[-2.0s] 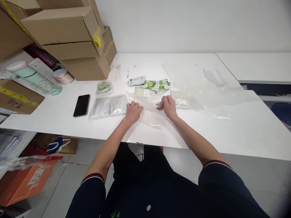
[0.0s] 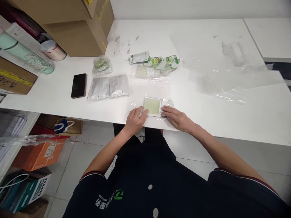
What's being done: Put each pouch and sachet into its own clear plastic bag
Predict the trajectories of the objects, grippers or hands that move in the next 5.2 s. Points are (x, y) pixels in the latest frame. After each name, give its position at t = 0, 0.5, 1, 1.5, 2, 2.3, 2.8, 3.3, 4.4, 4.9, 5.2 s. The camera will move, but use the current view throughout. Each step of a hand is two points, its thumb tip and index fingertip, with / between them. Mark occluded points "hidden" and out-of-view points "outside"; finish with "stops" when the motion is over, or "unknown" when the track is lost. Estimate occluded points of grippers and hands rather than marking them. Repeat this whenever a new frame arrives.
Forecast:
clear plastic bag: (151, 97) (151, 97) (150, 94) (148, 93) (152, 95) (155, 98) (153, 100) (152, 104) (154, 106) (147, 108) (132, 105)
pale green sachet: (158, 107) (156, 108) (161, 103) (157, 99) (159, 103) (163, 105) (157, 99) (155, 107) (154, 109) (147, 109) (133, 106)
left hand: (145, 116)/(146, 112) (145, 116)/(150, 113) (146, 100)/(146, 102) (147, 109)/(152, 102) (145, 106)/(156, 98) (145, 106)/(150, 105) (150, 103)/(150, 98) (145, 109)/(150, 104) (152, 97)/(148, 84) (142, 98)/(139, 98) (127, 101)/(122, 93)
right hand: (167, 118)/(160, 113) (162, 122)/(156, 111) (169, 106)/(170, 110) (164, 101)/(170, 89) (164, 111)/(162, 97) (171, 106)/(171, 110) (168, 98)/(168, 97) (156, 101)/(160, 98) (160, 96)/(157, 88) (152, 95)/(151, 98) (136, 94)/(139, 87)

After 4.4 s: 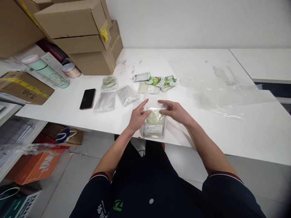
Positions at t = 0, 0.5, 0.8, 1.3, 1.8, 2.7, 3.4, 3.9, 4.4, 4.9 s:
clear plastic bag: (154, 119) (147, 120) (134, 117) (124, 108) (122, 111) stops
pale green sachet: (154, 122) (147, 122) (134, 118) (124, 108) (122, 111) stops
clear plastic bag: hidden hidden hidden hidden (213, 93) (151, 100) (169, 111) (151, 111) stops
green and white spout pouch: (169, 81) (169, 81) (169, 81) (169, 81) (169, 81) (169, 81) (169, 81) (169, 81) (164, 82) (179, 109)
left hand: (152, 111)/(149, 100) (143, 112)/(141, 112) (130, 114)/(126, 106) (134, 118)/(134, 114) (140, 119)/(139, 114) (142, 106)/(144, 107) (165, 124)/(165, 117) (147, 132)/(151, 133) (144, 133)/(153, 130) (147, 127)/(154, 123)
right hand: (159, 111)/(157, 103) (152, 109)/(152, 112) (138, 107)/(141, 101) (133, 99)/(135, 98) (195, 87)/(198, 83) (167, 101)/(167, 107) (164, 101)/(161, 97) (165, 90)/(163, 85) (164, 81)/(163, 82) (187, 95)/(190, 102)

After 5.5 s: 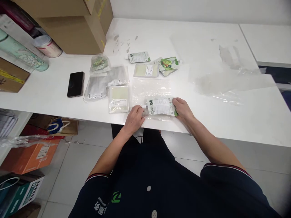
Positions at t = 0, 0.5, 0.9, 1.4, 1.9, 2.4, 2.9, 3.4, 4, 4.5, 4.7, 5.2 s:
clear plastic bag: (152, 100) (152, 100) (152, 100) (152, 100) (151, 96) (148, 86) (146, 88) (153, 96) (149, 98) (151, 105) (151, 106) (158, 104)
green and white spout pouch: (161, 107) (158, 113) (155, 112) (153, 114) (155, 115) (151, 96) (149, 97) (156, 106) (150, 99) (150, 106) (151, 106) (158, 105)
left hand: (143, 114)/(144, 112) (142, 115)/(149, 109) (147, 116)/(153, 113) (147, 117)/(154, 115) (149, 118)/(154, 118) (149, 90)/(148, 88) (137, 104)/(146, 93) (140, 106)/(148, 102) (146, 90)/(144, 87) (155, 98)/(149, 94) (158, 98)/(154, 95) (162, 96)/(160, 88)
right hand: (170, 97)/(172, 103) (167, 109)/(173, 111) (161, 105)/(165, 108) (161, 92)/(156, 86) (154, 86)/(152, 85) (157, 94)/(158, 94) (155, 94)/(154, 88) (166, 107)/(161, 104) (158, 93)/(160, 95) (161, 88)/(164, 91) (159, 85)/(163, 90) (155, 87)/(161, 94)

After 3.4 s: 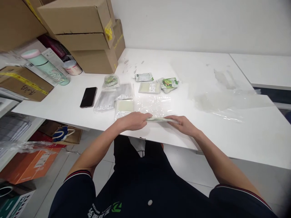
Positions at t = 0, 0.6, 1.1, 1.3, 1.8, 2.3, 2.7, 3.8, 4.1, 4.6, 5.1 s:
clear plastic bag: (156, 110) (152, 111) (152, 118) (153, 119) (158, 118) (151, 118) (142, 112) (141, 108) stops
green and white spout pouch: (158, 119) (153, 112) (152, 119) (153, 119) (158, 118) (151, 118) (144, 113) (141, 108) stops
clear plastic bag: hidden hidden hidden hidden hidden hidden hidden (169, 97) (159, 98) (166, 106) (165, 112)
left hand: (143, 118)/(151, 115) (149, 104)/(148, 102) (158, 111)/(152, 108) (160, 112)/(156, 109) (163, 110)/(162, 103) (150, 105)/(146, 105) (152, 111)/(151, 104) (152, 97)/(150, 101) (140, 93)/(138, 95) (158, 108)/(156, 94) (142, 123)/(146, 123)
right hand: (168, 120)/(163, 118) (161, 107)/(162, 109) (163, 103)/(166, 106) (161, 100)/(164, 105) (158, 102)/(163, 108) (154, 103)/(155, 108) (141, 99)/(142, 98) (189, 94)/(174, 98) (178, 100)/(175, 100) (177, 96)/(183, 107) (183, 92)/(183, 100)

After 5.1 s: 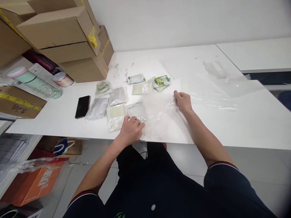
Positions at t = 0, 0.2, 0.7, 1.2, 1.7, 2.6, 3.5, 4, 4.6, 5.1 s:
clear plastic bag: (159, 112) (158, 115) (163, 106) (178, 108) (178, 108) (178, 108) (174, 104) (174, 104) (173, 107) (171, 108)
pale green sachet: (142, 88) (142, 88) (142, 88) (136, 88) (169, 99) (174, 122) (171, 111) (171, 112) (173, 106) (172, 107)
left hand: (138, 126)/(143, 125) (145, 123)/(142, 119) (141, 117)/(140, 116) (135, 127)/(142, 117) (155, 125)/(160, 126) (163, 130)/(168, 128) (158, 102)/(158, 105) (161, 105)/(162, 107) (161, 111)/(158, 99) (162, 109)/(162, 110)
right hand: (175, 90)/(176, 97) (162, 104)/(164, 96) (185, 80)/(186, 79) (145, 90)/(142, 88) (180, 106)/(172, 98) (175, 136)/(174, 118) (175, 106)/(176, 102) (183, 117)/(174, 112) (180, 102)/(175, 101) (176, 104)/(173, 101)

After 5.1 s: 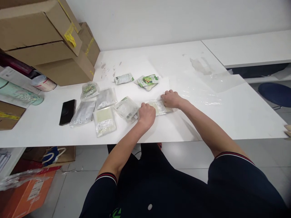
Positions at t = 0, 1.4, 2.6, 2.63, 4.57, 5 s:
clear plastic bag: (159, 107) (156, 120) (138, 138) (138, 138) (125, 121) (125, 121)
pale green sachet: (159, 107) (155, 124) (139, 139) (138, 139) (125, 121) (125, 121)
clear plastic bag: hidden (196, 93) (196, 93) (196, 93) hidden (163, 104)
left hand: (151, 110)/(151, 110) (156, 119)/(155, 117) (143, 123)/(142, 125) (143, 124)/(141, 127) (153, 100)/(148, 89) (166, 139)/(165, 125)
right hand: (164, 103)/(162, 100) (171, 99)/(171, 102) (146, 124)/(153, 128) (145, 125)/(153, 128) unknown

